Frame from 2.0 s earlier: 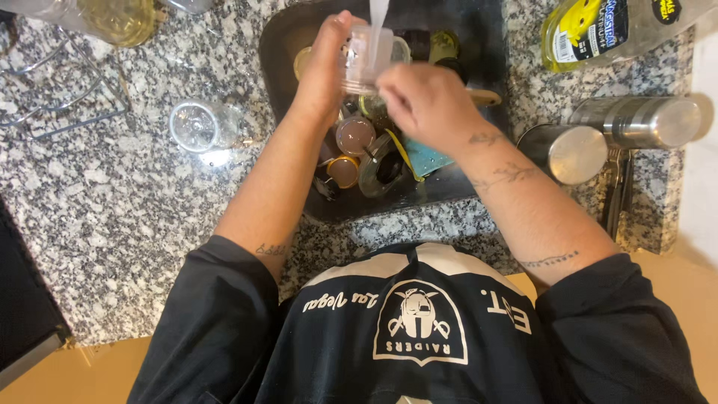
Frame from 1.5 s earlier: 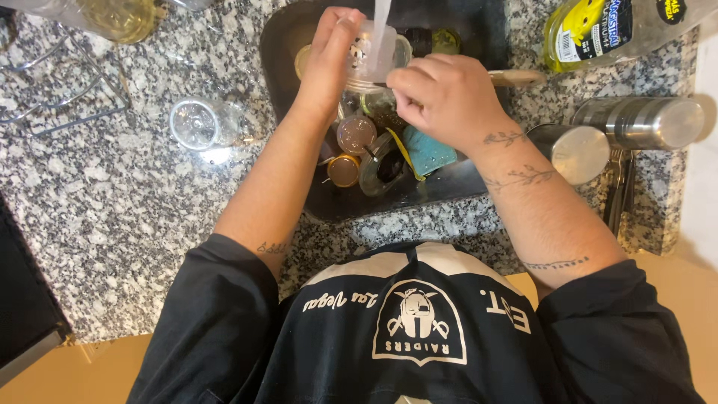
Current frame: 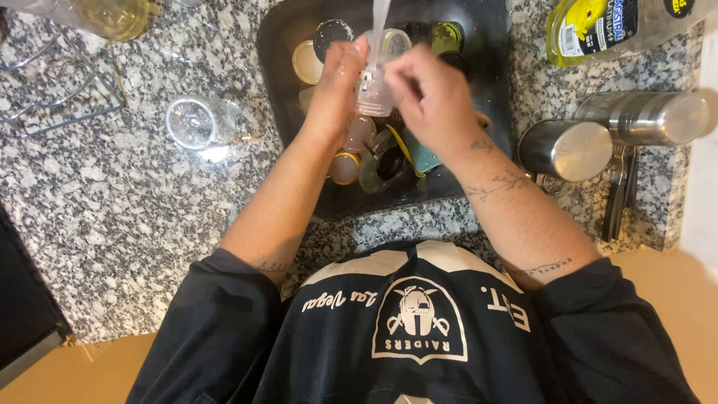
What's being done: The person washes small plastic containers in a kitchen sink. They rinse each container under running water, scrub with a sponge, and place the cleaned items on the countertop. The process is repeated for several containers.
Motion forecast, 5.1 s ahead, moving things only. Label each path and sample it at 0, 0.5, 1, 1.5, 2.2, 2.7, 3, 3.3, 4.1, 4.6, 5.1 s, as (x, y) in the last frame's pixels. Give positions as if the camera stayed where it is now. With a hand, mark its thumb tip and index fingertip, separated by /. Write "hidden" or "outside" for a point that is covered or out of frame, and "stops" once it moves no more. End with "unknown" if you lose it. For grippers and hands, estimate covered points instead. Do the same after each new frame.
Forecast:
left hand: (359, 43)/(362, 62) (361, 44)/(360, 61) (349, 42)/(362, 63) (353, 40)/(362, 62) (347, 48)/(354, 67) (350, 56)/(367, 63) (343, 64)/(360, 60) (335, 60)/(367, 59) (334, 52)/(369, 52) (342, 53)/(379, 71) (348, 50)/(383, 75)
right hand: (387, 76)/(393, 81) (390, 72)/(396, 81) (386, 84)/(392, 89) (393, 72)/(396, 73) (384, 82)/(389, 82) (389, 85)/(391, 85) (385, 85)/(390, 87) (401, 82)/(400, 68) (399, 76)/(398, 74) (385, 95)/(384, 93) (390, 88)/(387, 86)

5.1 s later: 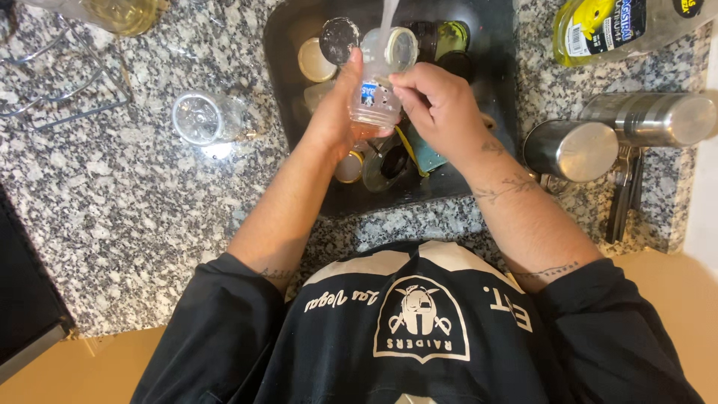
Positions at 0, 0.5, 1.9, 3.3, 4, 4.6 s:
small clear plastic jar: (376, 97) (379, 97) (379, 98) (370, 106) (376, 86) (359, 91)
left hand: (355, 51)/(389, 76) (361, 49)/(394, 72) (349, 51)/(380, 64) (351, 62)/(369, 78) (350, 46)/(363, 57) (380, 107)/(328, 61)
right hand: (396, 89)/(393, 87) (396, 81)/(397, 81) (406, 82)/(407, 76) (385, 96)/(385, 100) (408, 79)/(405, 70) (415, 108)/(409, 116)

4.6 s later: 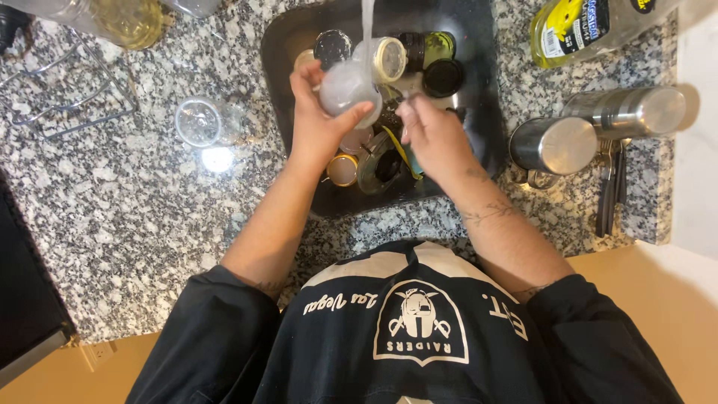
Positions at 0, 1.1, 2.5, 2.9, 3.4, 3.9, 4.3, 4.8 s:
small clear plastic jar: (350, 93) (356, 73) (354, 106) (357, 102) (359, 99) (358, 90) (359, 94) (361, 95)
wooden-handled knife: (415, 108) (412, 115) (401, 129) (405, 106) (407, 104) (402, 84) (404, 94) (404, 84)
left hand: (370, 107)/(320, 66) (338, 50)/(354, 63) (366, 123)/(337, 86) (373, 121)/(343, 79) (373, 112)/(344, 74) (372, 111)/(344, 65) (375, 110)/(347, 70) (377, 112)/(350, 72)
right hand: (404, 107)/(399, 116) (409, 115)/(404, 122) (360, 123)/(371, 127) (368, 107)/(377, 120) (370, 105)/(380, 117) (369, 96)/(391, 111) (365, 103)/(382, 120) (378, 90)/(391, 107)

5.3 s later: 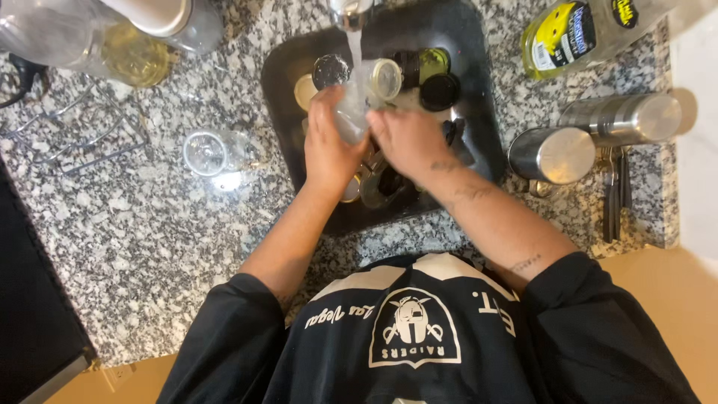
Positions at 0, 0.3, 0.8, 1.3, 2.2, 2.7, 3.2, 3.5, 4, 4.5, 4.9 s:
small clear plastic jar: (353, 114) (358, 121) (361, 130) (372, 142) (364, 143) (365, 142) (358, 112) (351, 110) (352, 118) stops
wooden-handled knife: (398, 110) (412, 105) (403, 112) (403, 135) (395, 128) (395, 116) (392, 90) (388, 89) (389, 93) (386, 102) (388, 104)
left hand: (368, 125)/(341, 97) (373, 148)/(342, 99) (345, 119)/(358, 100) (357, 113)/(370, 117) (350, 112)/(359, 117) (350, 111)/(360, 116) (345, 86)/(353, 95) (336, 80)/(353, 86) (338, 84)/(339, 102) (339, 90)/(331, 110) (335, 88)/(342, 106)
right hand: (365, 116)/(380, 136) (391, 100)/(399, 129) (401, 110)/(399, 120) (388, 135)/(402, 138) (377, 136)/(392, 135) (375, 123)/(390, 136) (374, 91)/(377, 106) (370, 89)/(378, 100) (371, 98)/(387, 101) (366, 111)/(378, 120) (367, 116)/(380, 124)

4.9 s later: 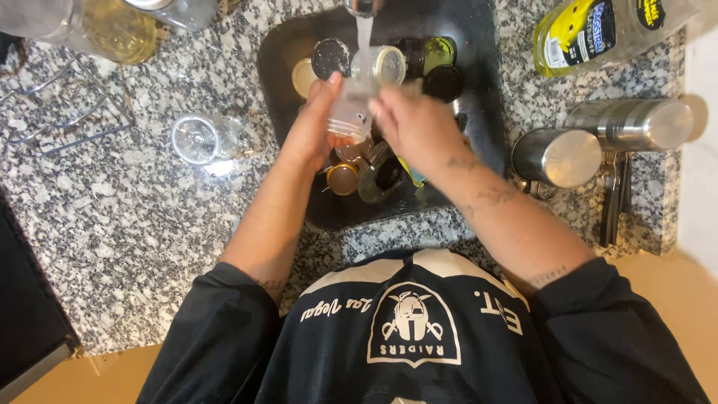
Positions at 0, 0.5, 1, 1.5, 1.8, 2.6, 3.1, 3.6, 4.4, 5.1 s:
small clear plastic jar: (351, 110) (351, 112) (352, 115) (351, 112) (352, 93) (370, 106) (378, 132) (376, 132) (371, 131) (369, 126)
wooden-handled knife: (392, 95) (390, 96) (391, 107) (389, 94) (414, 95) (402, 105) (407, 136) (407, 139) (408, 124) (407, 113)
left hand: (337, 76)/(343, 95) (340, 79)/(341, 98) (337, 81)/(361, 94) (334, 77)/(358, 94) (329, 59)/(363, 60) (346, 73)/(362, 80) (358, 104)/(367, 105) (357, 106)/(365, 106) (350, 105)/(356, 105) (344, 97)/(355, 97)
right hand: (370, 107)/(383, 117) (369, 108)/(371, 100) (368, 111)/(379, 116) (364, 103)/(381, 111) (413, 100)/(413, 95) (390, 112)/(389, 109) (395, 142)/(402, 141) (391, 144)/(398, 145) (396, 125)/(401, 123) (398, 113)/(399, 120)

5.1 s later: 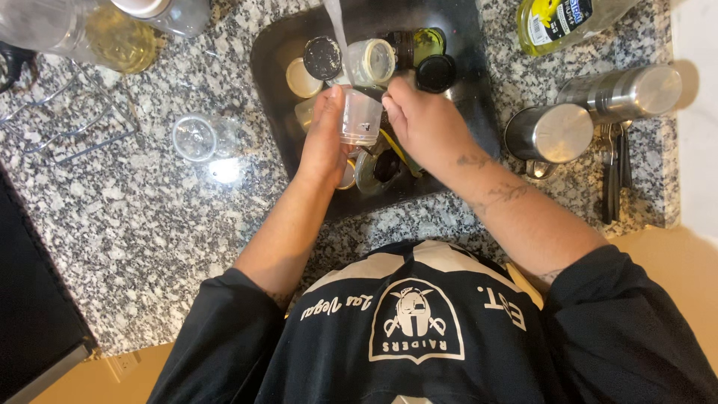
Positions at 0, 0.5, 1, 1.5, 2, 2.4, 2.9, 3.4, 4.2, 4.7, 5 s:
small clear plastic jar: (361, 117) (353, 121) (352, 119) (363, 55) (354, 99) (352, 97) (350, 99) (350, 99) (344, 72) (329, 78) (332, 94)
wooden-handled knife: (395, 99) (390, 113) (379, 129) (427, 103) (398, 104) (398, 103) (398, 100) (394, 105) (414, 113) (404, 107) (406, 106)
left hand: (335, 89)/(346, 90) (324, 94)/(359, 103) (321, 92)/(359, 100) (328, 47)/(344, 27) (352, 94)/(341, 70) (345, 98)/(331, 72) (347, 101)/(324, 74) (344, 100)/(324, 74) (341, 67)/(322, 42) (311, 60)/(309, 51) (291, 84)/(329, 67)
right hand: (386, 99)/(388, 106) (368, 125)/(377, 117) (373, 133)/(380, 134) (421, 110)/(420, 124) (382, 109)/(389, 126) (383, 106)/(390, 124) (385, 105)/(391, 121) (380, 111)/(392, 126) (410, 123)/(414, 125) (404, 115)/(395, 98) (404, 117)/(404, 120)

